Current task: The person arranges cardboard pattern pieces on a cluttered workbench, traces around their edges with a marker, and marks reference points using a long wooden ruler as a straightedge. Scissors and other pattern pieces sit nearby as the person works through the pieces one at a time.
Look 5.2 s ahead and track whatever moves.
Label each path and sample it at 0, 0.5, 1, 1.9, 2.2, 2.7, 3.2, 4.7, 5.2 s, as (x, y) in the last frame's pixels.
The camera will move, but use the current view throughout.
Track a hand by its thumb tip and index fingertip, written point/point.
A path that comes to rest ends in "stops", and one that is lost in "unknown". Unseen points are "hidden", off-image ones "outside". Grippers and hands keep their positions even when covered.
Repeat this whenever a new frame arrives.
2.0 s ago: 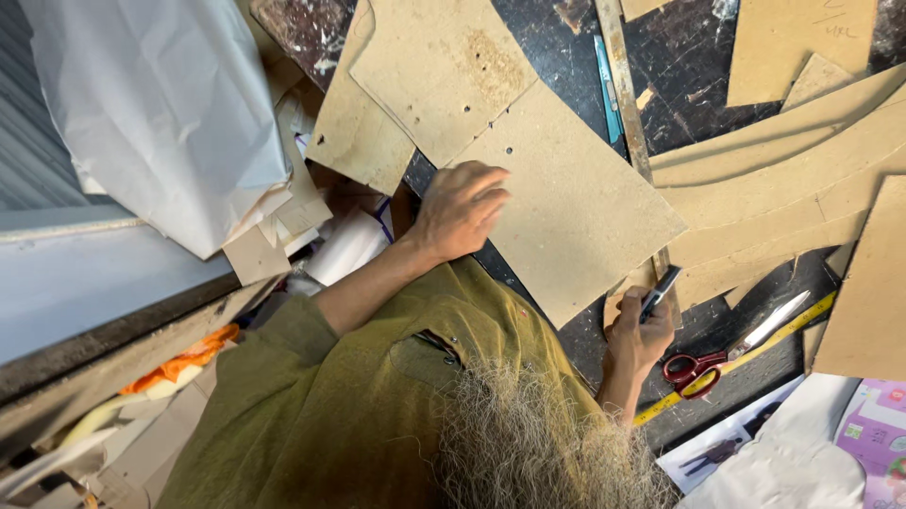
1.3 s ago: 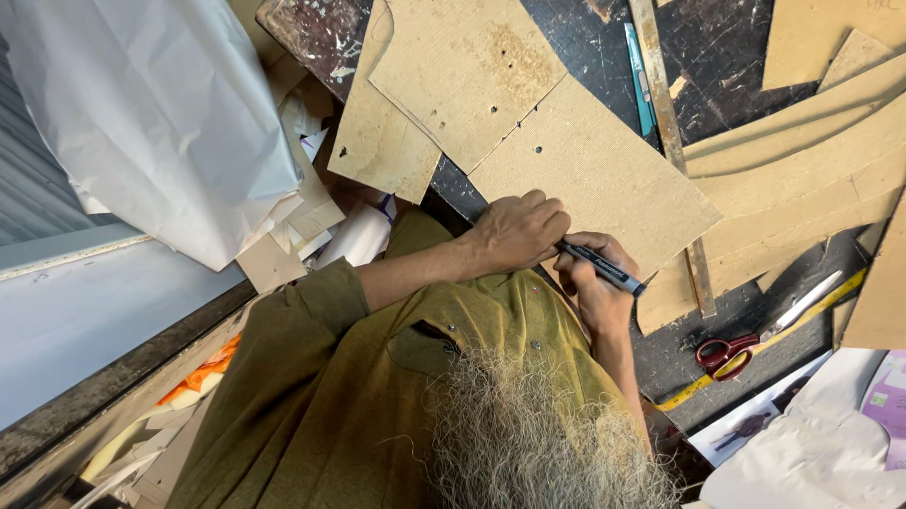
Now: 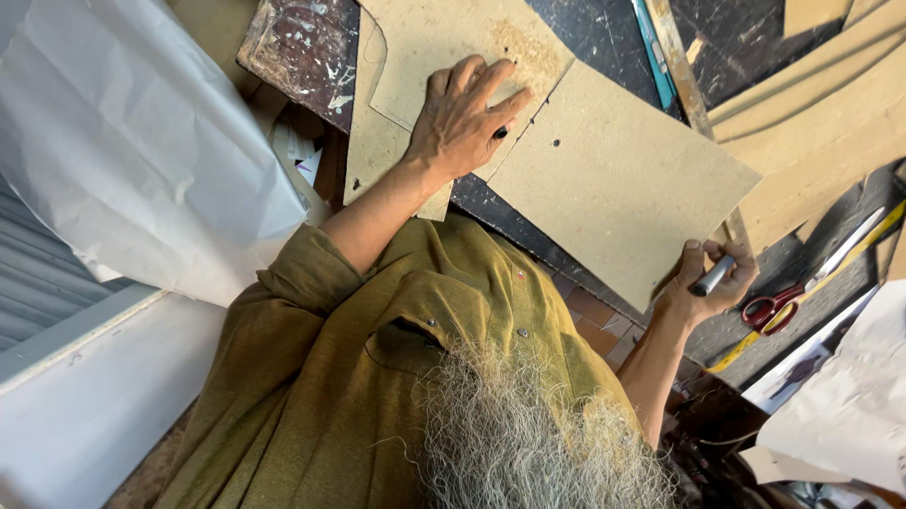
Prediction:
marker pen: (712, 276) (705, 274) (705, 279) (735, 296) (743, 332) (724, 340) (769, 420) (719, 302) (692, 339)
black marker cap: (500, 133) (499, 136) (501, 134) (488, 83) (451, 18) hidden hidden hidden hidden
wide trapezoid cardboard piece: (623, 181) (620, 182) (620, 179) (640, 196) (659, 226) (649, 230) (729, 219) (627, 197) (621, 201)
large curved cardboard pattern piece: (460, 64) (463, 61) (462, 63) (454, 54) (425, 6) outside outside (470, 12) (472, 30)
left hand: (501, 131)/(526, 93) (509, 130)/(526, 94) (514, 128)/(527, 91) (504, 72)/(515, 45) (493, 41)/(479, 17) (457, 69)/outside outside/(444, 6) (460, 175)/(462, 163) (499, 163)/(531, 132)
right hand: (691, 246)/(728, 248) (695, 248)/(720, 244) (704, 255)/(725, 252) (712, 264)/(738, 270) (731, 292)/(751, 304) (712, 304)/(734, 313) (800, 359)/(790, 367) (730, 271)/(731, 272) (697, 307)/(715, 315)

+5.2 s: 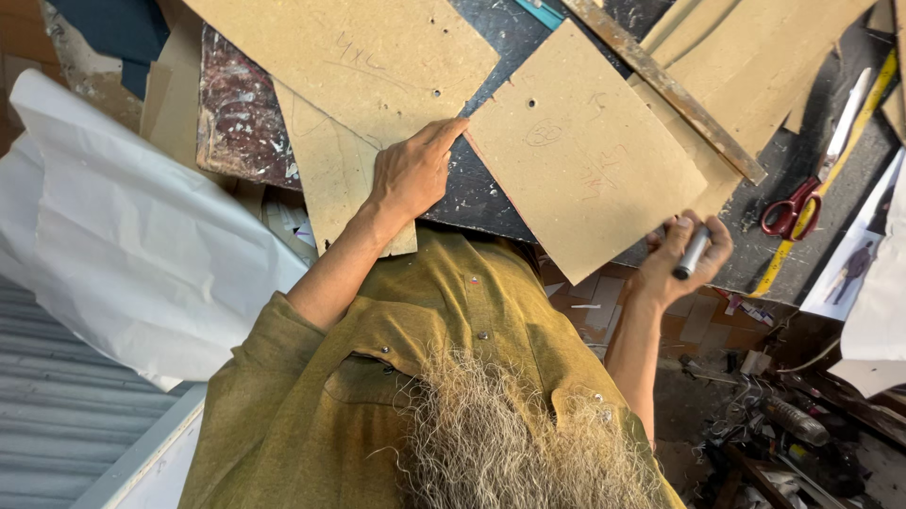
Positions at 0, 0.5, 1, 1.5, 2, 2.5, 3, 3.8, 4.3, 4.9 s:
marker pen: (692, 252) (679, 248) (692, 228) (657, 244) (652, 241) (652, 243) (624, 281) (587, 298) (585, 300) (716, 293)
wide trapezoid cardboard piece: (583, 148) (557, 161) (560, 171) (549, 175) (544, 168) (543, 172) (537, 174) (536, 182) (531, 185) (607, 189)
large curved cardboard pattern piece: (354, 57) (377, 77) stops
left hand: (447, 155)/(463, 119) (435, 182)/(436, 162) (408, 187)/(407, 176) (475, 219)/(473, 234) (471, 212)/(476, 225) (473, 217)/(477, 230) (460, 228)/(469, 237) (456, 254)/(467, 248) (459, 269)/(464, 267) (477, 233)/(478, 238)
right hand: (685, 220)/(707, 221) (654, 216)/(694, 220) (670, 205)/(703, 198) (640, 218)/(669, 213) (628, 219)/(663, 211) (627, 218)/(661, 212) (606, 257)/(630, 247) (576, 278)/(592, 273) (575, 277)/(591, 276) (707, 249)/(710, 252)

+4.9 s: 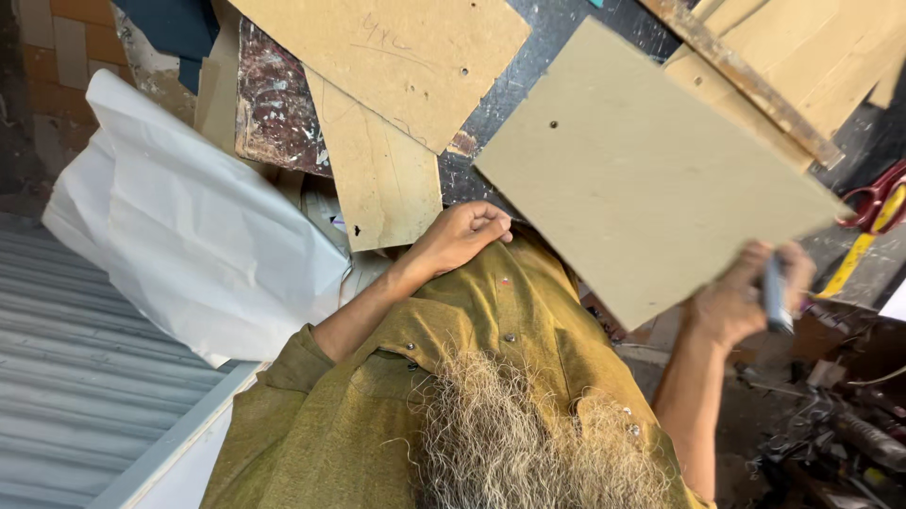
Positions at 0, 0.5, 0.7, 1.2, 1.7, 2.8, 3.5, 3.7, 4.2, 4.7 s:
marker pen: (774, 293) (676, 236) (673, 236) (674, 237) (684, 223) (577, 109) (728, 224) (698, 252) (678, 233) (546, 238)
wide trapezoid cardboard piece: (651, 177) (581, 160) (580, 160) (581, 162) (576, 159) (581, 153) stops
large curved cardboard pattern piece: (389, 49) (390, 53) (390, 56) (404, 66) (399, 74) (384, 45) stops
left hand: (506, 223)/(507, 228) (428, 157)/(424, 128) (429, 158)/(426, 126) (438, 165)/(428, 130) (437, 164)/(427, 130) (519, 137)/(515, 84) (513, 131)/(508, 87) (416, 113)/(414, 103) (440, 192)/(454, 173) (482, 224)/(490, 171)
right hand: (766, 244)/(768, 247) (669, 203)/(694, 204) (668, 202)/(693, 204) (667, 200)/(689, 210) (679, 201)/(710, 200) (559, 101)/(566, 80) (710, 211)/(720, 201) (686, 229)/(697, 220) (665, 214)/(668, 190) (538, 242)/(535, 221)

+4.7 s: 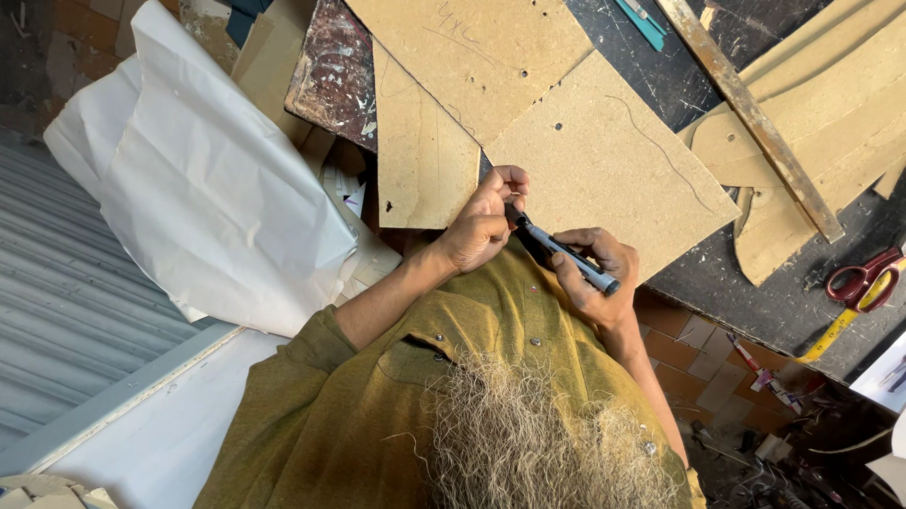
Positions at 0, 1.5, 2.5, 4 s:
marker pen: (569, 256) (641, 125) (623, 107) (621, 107)
black marker cap: (512, 212) (433, 127) (435, 127) hidden
left hand: (506, 231)/(526, 182) (466, 144)/(432, 85) (477, 144)/(416, 82) unknown
right hand: (561, 258)/(561, 238) (625, 124)/(634, 103) (602, 103)/(611, 93) (608, 105)/(610, 90)

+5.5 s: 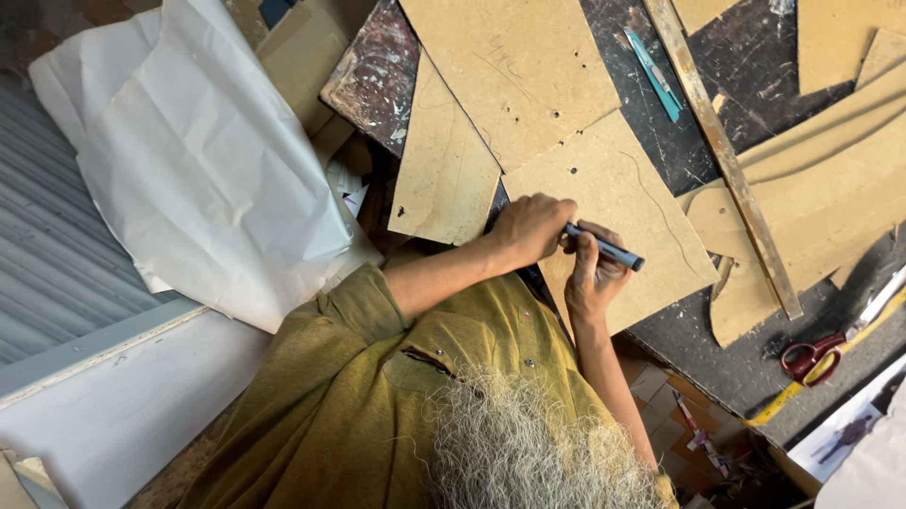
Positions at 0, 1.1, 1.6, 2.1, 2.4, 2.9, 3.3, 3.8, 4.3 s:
marker pen: (602, 246) (706, 415) (650, 278) (700, 306) (727, 247) (832, 25) (803, 76) (779, 251) (693, 259)
black marker cap: (569, 229) (662, 417) hidden hidden hidden hidden hidden hidden hidden
wide trapezoid cardboard piece: (609, 215) (738, 276) (569, 69) hidden hidden hidden hidden hidden hidden
large curved cardboard pattern piece: (510, 64) (485, 29) (490, 57) hidden hidden hidden hidden hidden hidden
plain rectangular cardboard piece: (704, 11) (704, 11) (704, 11) (704, 11) (704, 11) outside outside outside (489, 42)
rectangular cardboard piece with green spot: (842, 35) (842, 35) (842, 35) (842, 35) (842, 35) outside outside (884, 54) (581, 138)
left hand: (554, 221)/(558, 221) outside (513, 81)/(487, 45) outside outside (692, 2)/outside (763, 4)/outside (571, 15)/outside (444, 117)/(441, 90)
right hand: (587, 231)/(579, 225) (703, 382)/(704, 397) (626, 260)/(617, 258) (677, 287)/(672, 285) (708, 231)/(708, 230) (773, 60)/(859, 18) (838, 71)/(873, 59) (803, 235)/(827, 209) (666, 240)/(672, 237)

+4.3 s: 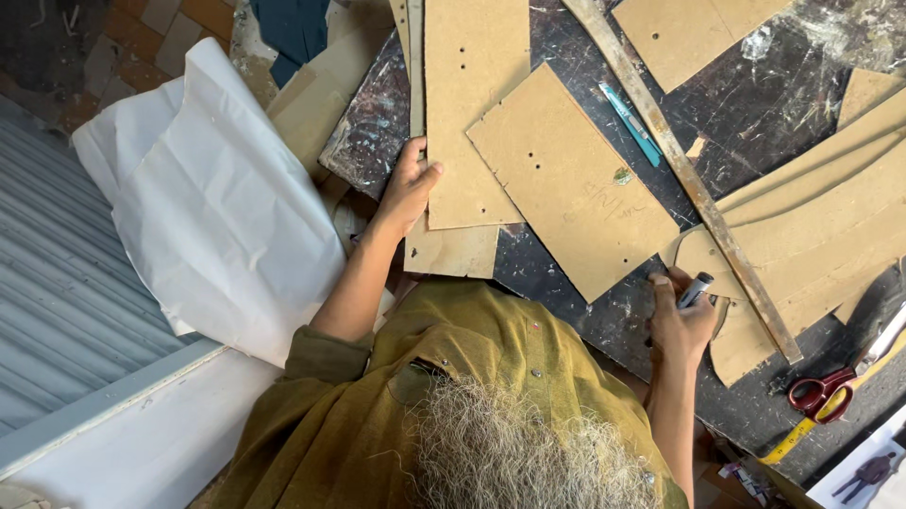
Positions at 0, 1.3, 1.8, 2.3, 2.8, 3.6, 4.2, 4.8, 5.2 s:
marker pen: (689, 297) (724, 385) (643, 327) (667, 377) (758, 433) (673, 453) (650, 454) (646, 451) (643, 447)
black marker cap: hidden (676, 379) (658, 382) (639, 384) (637, 414) (633, 458) (610, 458) (608, 453) (604, 452)
long narrow cardboard pattern piece: (446, 247) (446, 247) (446, 247) (460, 159) (509, 133) (515, 136) (503, 138) stops
plain rectangular cardboard piece: (477, 99) (482, 96) (543, 135) (675, 249) (664, 299) (634, 320) (612, 321) (608, 317) (605, 313)
rectangular cardboard piece with green spot: (572, 181) (764, 258) (790, 305) stops
left hand: (439, 168)/(436, 143) (443, 158)/(439, 131) (497, 201)/(495, 172) (413, 230)/(398, 223) (506, 230)/(504, 228) (565, 221)/(576, 212) (568, 225)/(602, 206) stops
right hand: (661, 278)/(669, 274) (738, 351)/(741, 359) (615, 310)/(621, 310) (685, 338)/(680, 341) (718, 397)/(743, 388) (659, 417)/(684, 414) (635, 420)/(661, 417) (632, 415)/(653, 411) (628, 413)/(648, 408)

